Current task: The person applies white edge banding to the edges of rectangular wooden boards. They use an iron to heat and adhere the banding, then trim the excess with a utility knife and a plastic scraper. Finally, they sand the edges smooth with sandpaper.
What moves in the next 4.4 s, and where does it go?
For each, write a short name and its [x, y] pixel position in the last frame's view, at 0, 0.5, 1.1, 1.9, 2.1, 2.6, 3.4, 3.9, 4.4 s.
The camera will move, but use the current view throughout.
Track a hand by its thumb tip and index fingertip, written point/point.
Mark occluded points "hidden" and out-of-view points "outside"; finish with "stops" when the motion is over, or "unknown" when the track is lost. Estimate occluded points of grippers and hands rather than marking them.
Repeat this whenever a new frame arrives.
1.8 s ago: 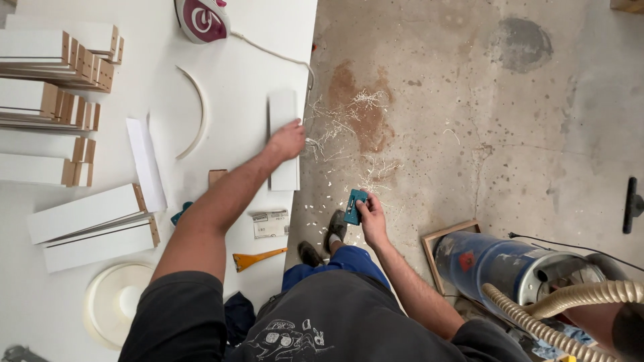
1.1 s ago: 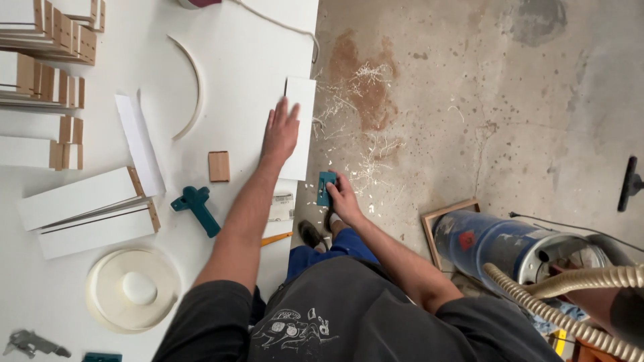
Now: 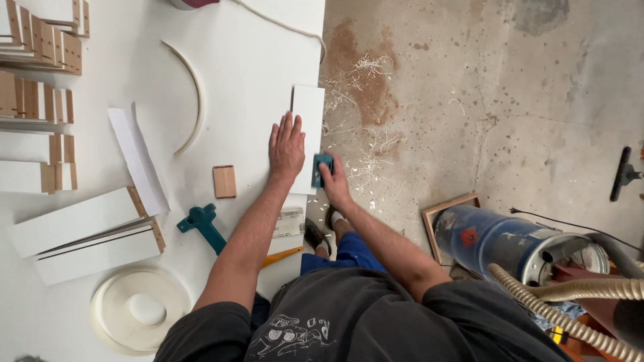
small teal edge trimmer: [322, 170] [355, 50] [393, 204] [342, 229] [264, 250] [193, 292] [197, 301] stops
orange plastic scraper: [278, 257] [278, 257] [278, 257] [278, 257] [278, 257] [260, 265] [250, 281] stops
small wooden block: [224, 181] [224, 181] [224, 181] [224, 181] [224, 181] [224, 181] [226, 188] [319, 234] hidden
sandpaper piece with printed back: [289, 222] [289, 222] [289, 222] [289, 222] [289, 222] [289, 222] [289, 222] [296, 216] [305, 239]
left hand: [305, 133]/[300, 116] [306, 133]/[300, 115] [313, 126]/[298, 105] [346, 218]/[343, 204] [273, 248]/[259, 235] [199, 291]/[179, 280] [274, 237]/[263, 237] [289, 224]/[267, 207] [286, 240]/[287, 248]
right hand: [319, 165]/[325, 150] [362, 44]/[367, 39] [392, 198]/[398, 191] [346, 233]/[345, 207] [302, 247]/[298, 225] [267, 271]/[263, 260] [233, 209]/[212, 193] [316, 256]/[314, 233] [326, 256]/[320, 235]

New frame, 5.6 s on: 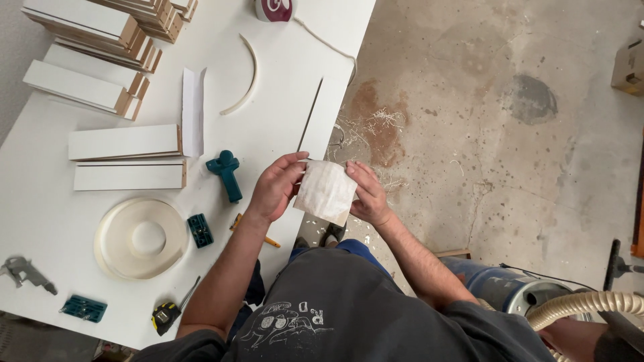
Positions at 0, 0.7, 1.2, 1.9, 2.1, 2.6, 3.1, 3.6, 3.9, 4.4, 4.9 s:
small wooden block: hidden [355, 187] [326, 203] [319, 182] [320, 181] [324, 174] [322, 175] [323, 179] [324, 180] [327, 178] hidden
sandpaper piece with printed back: [325, 191] [318, 181] [316, 170] [318, 196] [318, 196] [334, 156] [333, 157] [334, 159] [334, 160] [334, 169] hidden
left hand: [299, 169]/[305, 155] [309, 174]/[303, 147] [310, 166]/[310, 162] [315, 178]/[318, 175] [318, 176]/[319, 175] [320, 170]/[316, 160] [321, 178]/[321, 163] [321, 178]/[320, 171] [322, 178]/[320, 173] [328, 189]/[323, 186] [322, 181]/[325, 179]
right hand: [333, 196]/[344, 179] [365, 190]/[341, 174] [330, 216]/[321, 191] [319, 193]/[319, 174] [318, 192]/[320, 172] [316, 182]/[327, 161] [317, 185]/[319, 163] [318, 190]/[319, 169] [318, 192]/[318, 171] [329, 191]/[328, 149] [319, 192]/[313, 170]

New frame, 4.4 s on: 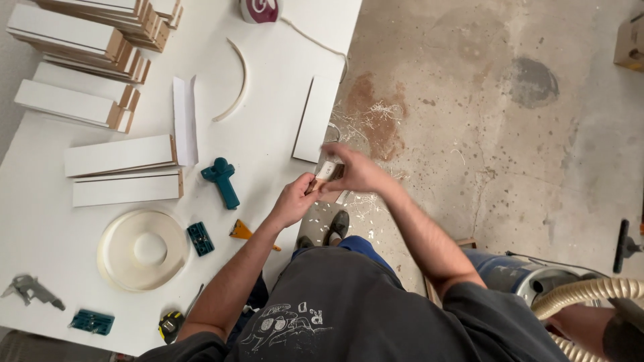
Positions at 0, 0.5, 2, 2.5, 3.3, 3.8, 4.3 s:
small wooden block: [322, 181] hidden [323, 165] [334, 126] [342, 90] [328, 153] [329, 138]
sandpaper piece with printed back: [328, 172] hidden [329, 163] [338, 124] [346, 87] [332, 152] [332, 137]
left hand: [324, 192]/[318, 189] [318, 184]/[320, 181] [321, 120]/[316, 104] stops
right hand: [324, 194]/[321, 152] [316, 196]/[308, 174] [320, 168]/[326, 158] [332, 130]/[337, 122] [336, 93]/[342, 84] [322, 158]/[327, 149] [323, 144]/[326, 135]

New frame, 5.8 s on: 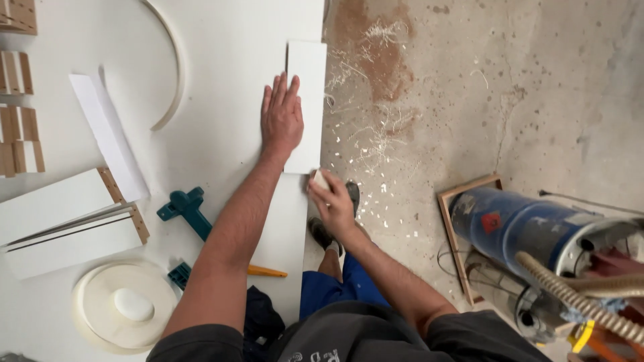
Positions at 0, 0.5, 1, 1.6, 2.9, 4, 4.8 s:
orange plastic scraper: [258, 270] [279, 259] [301, 248] [317, 204] [381, 131] [307, 266] [268, 272]
small wooden block: [317, 182] [284, 236] [280, 236] [280, 236] [280, 236] [280, 236] [316, 199]
sandpaper piece with printed back: [322, 180] [296, 231] [297, 232] [299, 232] [299, 232] [299, 232] [326, 201]
left hand: [299, 98]/[296, 76] [299, 100]/[297, 79] [298, 100]/[296, 79] [298, 101]/[297, 80] [314, 99]/[298, 75] [312, 112]/[297, 86] [308, 111]/[299, 87]
right hand: [311, 194]/[311, 181] [254, 265]/[262, 271] [295, 256]/[300, 241] [315, 193]/[315, 198] [380, 128]/[374, 119] [270, 275]/[269, 272] [271, 247]/[277, 252]

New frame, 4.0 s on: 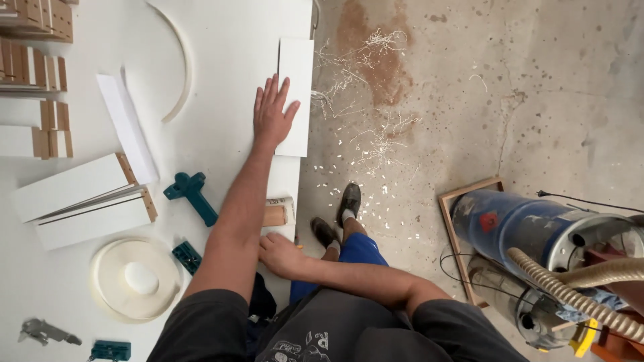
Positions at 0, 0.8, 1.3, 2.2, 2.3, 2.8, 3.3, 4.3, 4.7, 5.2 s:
orange plastic scraper: [296, 246] [259, 250] stops
small wooden block: [274, 215] [305, 181] [323, 161] [317, 106] [317, 84] [319, 93] [316, 91] [313, 91] [309, 129] [304, 114]
sandpaper piece with printed back: [286, 209] [312, 184] [326, 171] [321, 106] [321, 82] [322, 90] [321, 86] [316, 87] [312, 125] [305, 108]
left hand: [299, 102]/[287, 79] [297, 102]/[288, 80] [298, 101]/[288, 80] [297, 98]/[290, 78] [298, 98]/[291, 78] [297, 97]/[290, 78] [298, 97]/[290, 77] [293, 96]/[292, 80] [289, 95]/[290, 79] [282, 97]/[288, 81]
right hand: [262, 254]/[261, 251] [261, 224]/[266, 228] [323, 167]/[328, 153] [308, 121]/[308, 111] [310, 96]/[313, 85] [314, 104]/[315, 92] [311, 102]/[314, 89] [308, 100]/[301, 91] [305, 140]/[300, 131] [299, 119]/[296, 112]

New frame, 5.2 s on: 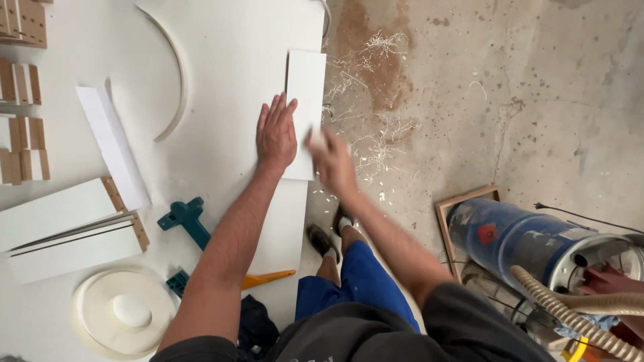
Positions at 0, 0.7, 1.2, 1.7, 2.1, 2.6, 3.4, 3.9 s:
white rectangular board: [303, 116] [303, 116] [303, 116] [303, 116] [325, 120] [375, 208] [338, 190] [346, 246]
small wooden block: [315, 140] [313, 53] [313, 68] [281, 235] stops
sandpaper piece with printed back: [319, 138] [317, 49] [316, 66] [305, 168] [297, 243] stops
left hand: [289, 117]/[296, 100] [289, 117]/[293, 101] [292, 117]/[292, 101] [293, 118]/[293, 102] [329, 133]/[297, 103] [379, 233]/[354, 218] [334, 215]/[334, 215] [349, 279]/[350, 267]
right hand: [311, 148]/[307, 138] [312, 62]/[306, 53] [310, 77]/[305, 73] [284, 223]/[285, 220] [323, 184]/[330, 169] [553, 132]/[510, 126] [362, 304]/[348, 258] [395, 204]/[399, 188]

